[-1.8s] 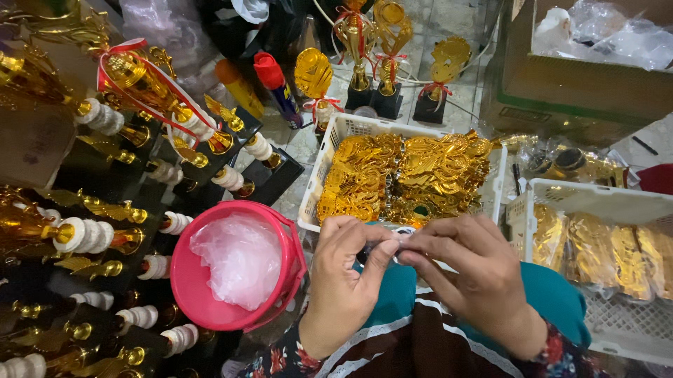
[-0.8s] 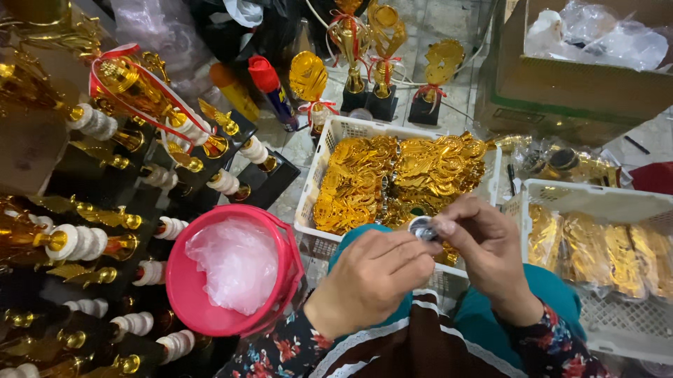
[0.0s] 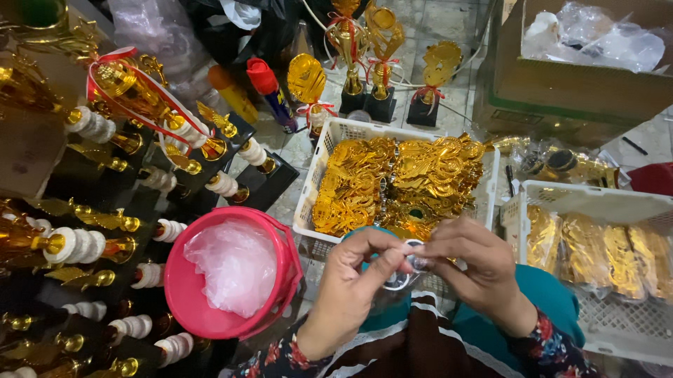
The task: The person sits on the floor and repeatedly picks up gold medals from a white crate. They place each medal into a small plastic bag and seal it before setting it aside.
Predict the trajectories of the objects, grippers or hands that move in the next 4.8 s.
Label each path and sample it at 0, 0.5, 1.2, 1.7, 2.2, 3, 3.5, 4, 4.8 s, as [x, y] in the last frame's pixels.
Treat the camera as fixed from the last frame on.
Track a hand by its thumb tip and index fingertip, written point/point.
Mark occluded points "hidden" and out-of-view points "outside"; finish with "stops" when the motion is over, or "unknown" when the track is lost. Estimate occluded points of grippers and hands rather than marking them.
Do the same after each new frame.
bagged gold trophy ornaments: [402, 273] [406, 287] [419, 292] [412, 280] [427, 281] [417, 264] [408, 279] [424, 307] [416, 278]
left hand: [402, 253]/[407, 255] [421, 276]/[399, 190] [432, 276]/[430, 265] [419, 266]/[413, 266] [413, 288]/[420, 263] [413, 238]/[433, 227] [380, 231]/[413, 191] [444, 260]/[434, 197] [403, 252]/[405, 242]
right hand: [423, 260]/[421, 250] [432, 279]/[425, 284] [430, 265]/[442, 253] [425, 278]/[424, 253] [463, 253]/[464, 250] [434, 245]/[438, 227] [424, 244]/[418, 246] [426, 262]/[421, 262] [405, 302]/[416, 244]

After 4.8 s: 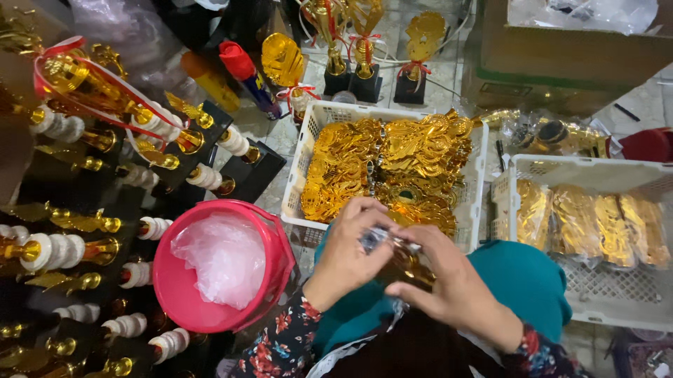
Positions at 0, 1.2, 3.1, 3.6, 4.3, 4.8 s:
bagged gold trophy ornaments: [402, 265] [666, 189] [528, 226] stops
small clear plastic bag: hidden hidden [214, 218] [376, 201] [387, 238] [371, 245]
left hand: [387, 239]/[389, 229] [384, 220]/[388, 212] [195, 216]/[203, 225] [335, 190]/[308, 174] [398, 262]/[390, 223] [346, 223]/[363, 237]
right hand: [390, 290]/[399, 231] [611, 235]/[609, 229] [474, 201]/[480, 171] [413, 200]/[411, 198] [395, 234]/[399, 229] [387, 246]/[384, 233]

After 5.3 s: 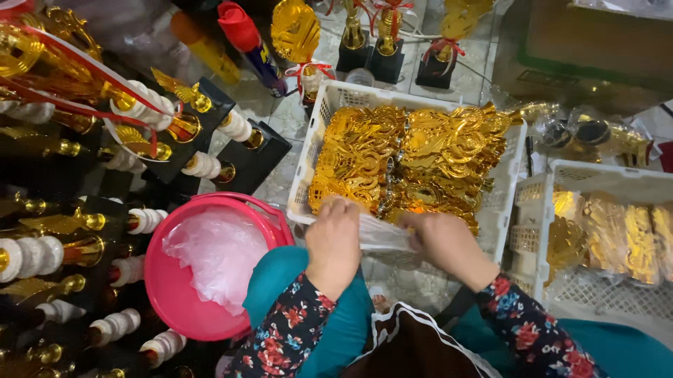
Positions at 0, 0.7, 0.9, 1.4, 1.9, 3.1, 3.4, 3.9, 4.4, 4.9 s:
small clear plastic bag: [383, 235] [328, 172] [332, 173] [340, 183] [347, 188] [317, 159] [307, 143] [337, 152] [354, 168] [351, 183]
gold trophy ornament: hidden [353, 136] [392, 119] [370, 182] [354, 182] [316, 157] [305, 147] [335, 158] [353, 164] [342, 165]
gold trophy ornament: hidden hidden hidden hidden hidden hidden [356, 185] [459, 81] [389, 173] [378, 171]
left hand: [345, 217]/[351, 214] [319, 200]/[318, 163] [319, 199]/[319, 164] [333, 196]/[328, 163] [322, 193]/[321, 163] [313, 184]/[297, 141] [296, 178]/[277, 136] [317, 180]/[315, 137] [346, 185]/[337, 140] [333, 181]/[318, 143]
right hand: [412, 241]/[402, 229] [382, 172]/[383, 158] [436, 149]/[443, 134] [444, 208]/[419, 180] [393, 193]/[387, 170] [392, 175]/[399, 159] [376, 187]/[380, 176] [517, 116]/[537, 103] [464, 175]/[439, 149] [417, 176]/[413, 154]

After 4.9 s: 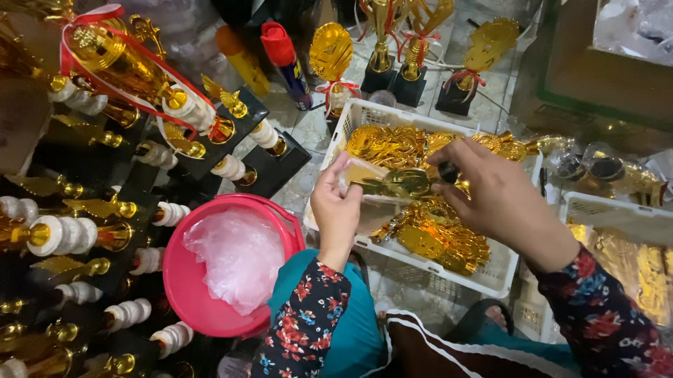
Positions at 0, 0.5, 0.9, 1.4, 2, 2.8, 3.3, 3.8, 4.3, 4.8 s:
small clear plastic bag: [373, 194] [393, 212] [388, 211] [425, 231] [462, 257] [463, 269] [493, 270] [508, 277] [476, 329] [483, 319]
gold trophy ornament: [366, 176] [384, 193] [386, 195] [412, 211] [453, 258] [464, 278] [462, 264] [473, 282] [465, 315] hidden
gold trophy ornament: [402, 184] [407, 199] [401, 202] [434, 211] [488, 264] [507, 282] [496, 268] [511, 284] [493, 323] hidden
left hand: [356, 190]/[345, 155] [385, 204]/[384, 171] [379, 207]/[370, 169] [398, 225]/[393, 187] [432, 233]/[441, 236] [384, 219]/[405, 225] [491, 301]/[492, 244] [479, 264]/[502, 261] [500, 279]/[510, 304] [478, 266]/[493, 249]
right hand: [438, 191]/[436, 170] [415, 208]/[407, 190] [397, 242]/[403, 209] [446, 226]/[443, 228] [503, 270]/[510, 266] [538, 276]/[505, 245] [584, 241]/[552, 225] [605, 253]/[598, 253] [537, 286]/[499, 282] [502, 292]/[498, 287]

